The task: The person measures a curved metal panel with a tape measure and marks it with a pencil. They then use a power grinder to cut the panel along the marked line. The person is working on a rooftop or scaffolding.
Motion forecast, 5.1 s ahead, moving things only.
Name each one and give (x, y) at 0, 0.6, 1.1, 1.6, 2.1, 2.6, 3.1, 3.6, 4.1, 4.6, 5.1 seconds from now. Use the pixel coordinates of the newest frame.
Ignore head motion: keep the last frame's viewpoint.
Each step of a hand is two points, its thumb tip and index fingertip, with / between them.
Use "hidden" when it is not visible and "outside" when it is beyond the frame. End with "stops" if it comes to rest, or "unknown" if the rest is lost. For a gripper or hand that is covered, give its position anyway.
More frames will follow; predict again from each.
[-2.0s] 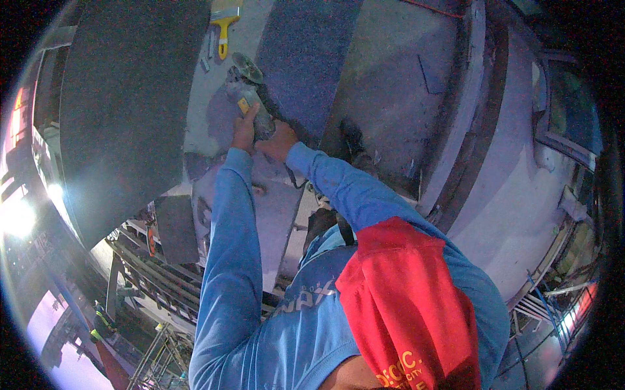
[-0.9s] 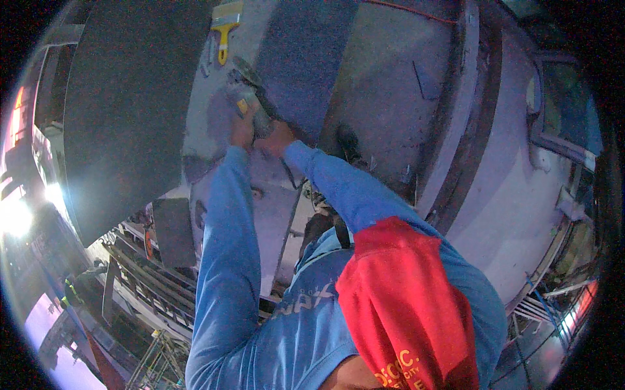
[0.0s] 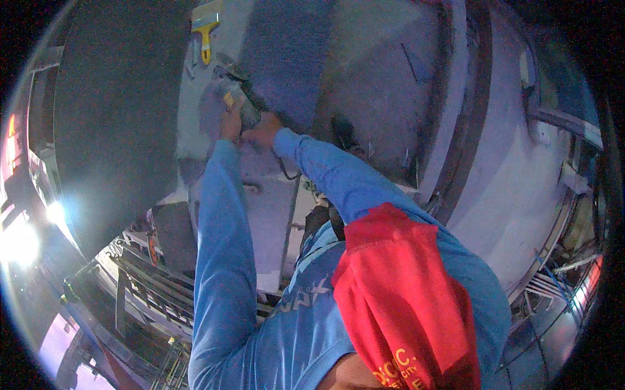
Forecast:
angle grinder with yellow switch: (234, 93) (237, 98) (238, 95) (243, 104) (240, 97) (244, 108) (241, 100) (246, 109) (243, 100) (245, 109) (243, 102)
left hand: (240, 99)/(237, 109) (245, 105)/(246, 113) (244, 101)/(246, 108) (250, 111)/(252, 117) (247, 103)/(249, 112) (252, 121)/(245, 124) (249, 105)/(248, 114) (254, 116)/(251, 125) (248, 106)/(248, 113) (249, 116)/(246, 124) (248, 108)/(243, 122)
right hand: (241, 139)/(253, 125) (247, 146)/(257, 128) (247, 144)/(265, 125) (253, 156)/(266, 138) (248, 144)/(265, 125) (252, 157)/(264, 138) (250, 147)/(260, 133) (254, 157)/(268, 142) (250, 148)/(265, 134) (252, 159)/(261, 141) (251, 150)/(264, 132)

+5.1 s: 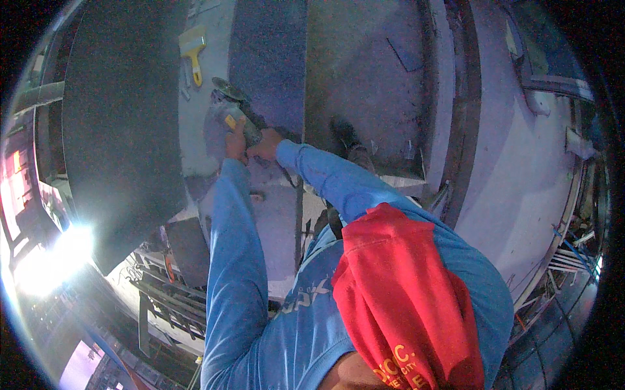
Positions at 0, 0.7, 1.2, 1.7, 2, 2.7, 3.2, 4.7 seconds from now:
angle grinder with yellow switch: (235, 113) (239, 121) (237, 116) (242, 119) (242, 114) (247, 119) (250, 121) (250, 124)
left hand: (241, 119)/(240, 133) (249, 129)/(243, 140) (243, 123)/(237, 133) (249, 124)/(247, 133) (249, 119)/(243, 132) (254, 125)/(248, 135) (257, 126)/(246, 135) (260, 130)/(251, 137)
right hand: (248, 157)/(259, 140) (253, 166)/(260, 155) (247, 158)/(258, 144) (253, 160)/(259, 147) (252, 159)/(262, 145) (260, 159)/(269, 150) stops

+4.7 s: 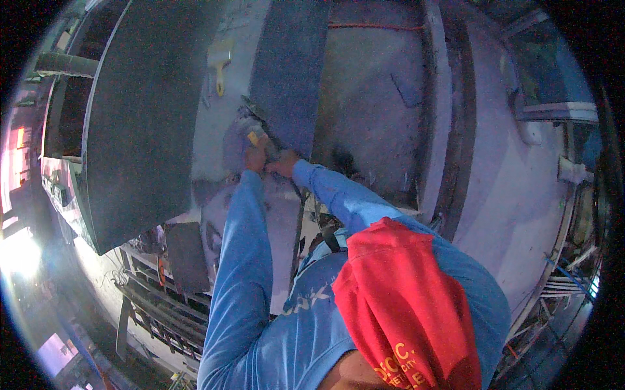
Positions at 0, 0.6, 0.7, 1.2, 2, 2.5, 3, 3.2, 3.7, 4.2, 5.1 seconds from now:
angle grinder with yellow switch: (258, 132) (262, 139) (261, 137) (264, 139) (259, 133) (264, 144) (260, 135) (262, 137) (268, 149) (266, 144) (263, 139)
left hand: (267, 140)/(257, 148) (271, 145)/(268, 154) (268, 142)/(268, 150) (270, 144)/(256, 155) (263, 141)/(256, 146) (270, 150)/(268, 161) (266, 140)/(259, 148) (266, 143)/(258, 150) (275, 154)/(275, 157) (275, 151)/(271, 158) (268, 145)/(262, 155)
right hand: (265, 170)/(277, 161) (272, 180)/(277, 171) (270, 176)/(276, 168) (273, 179)/(282, 170) (266, 171)/(278, 162) (272, 186)/(282, 176) (267, 175)/(275, 164) (268, 179)/(279, 168) (275, 194)/(288, 183) (275, 186)/(282, 178) (271, 180)/(286, 167)

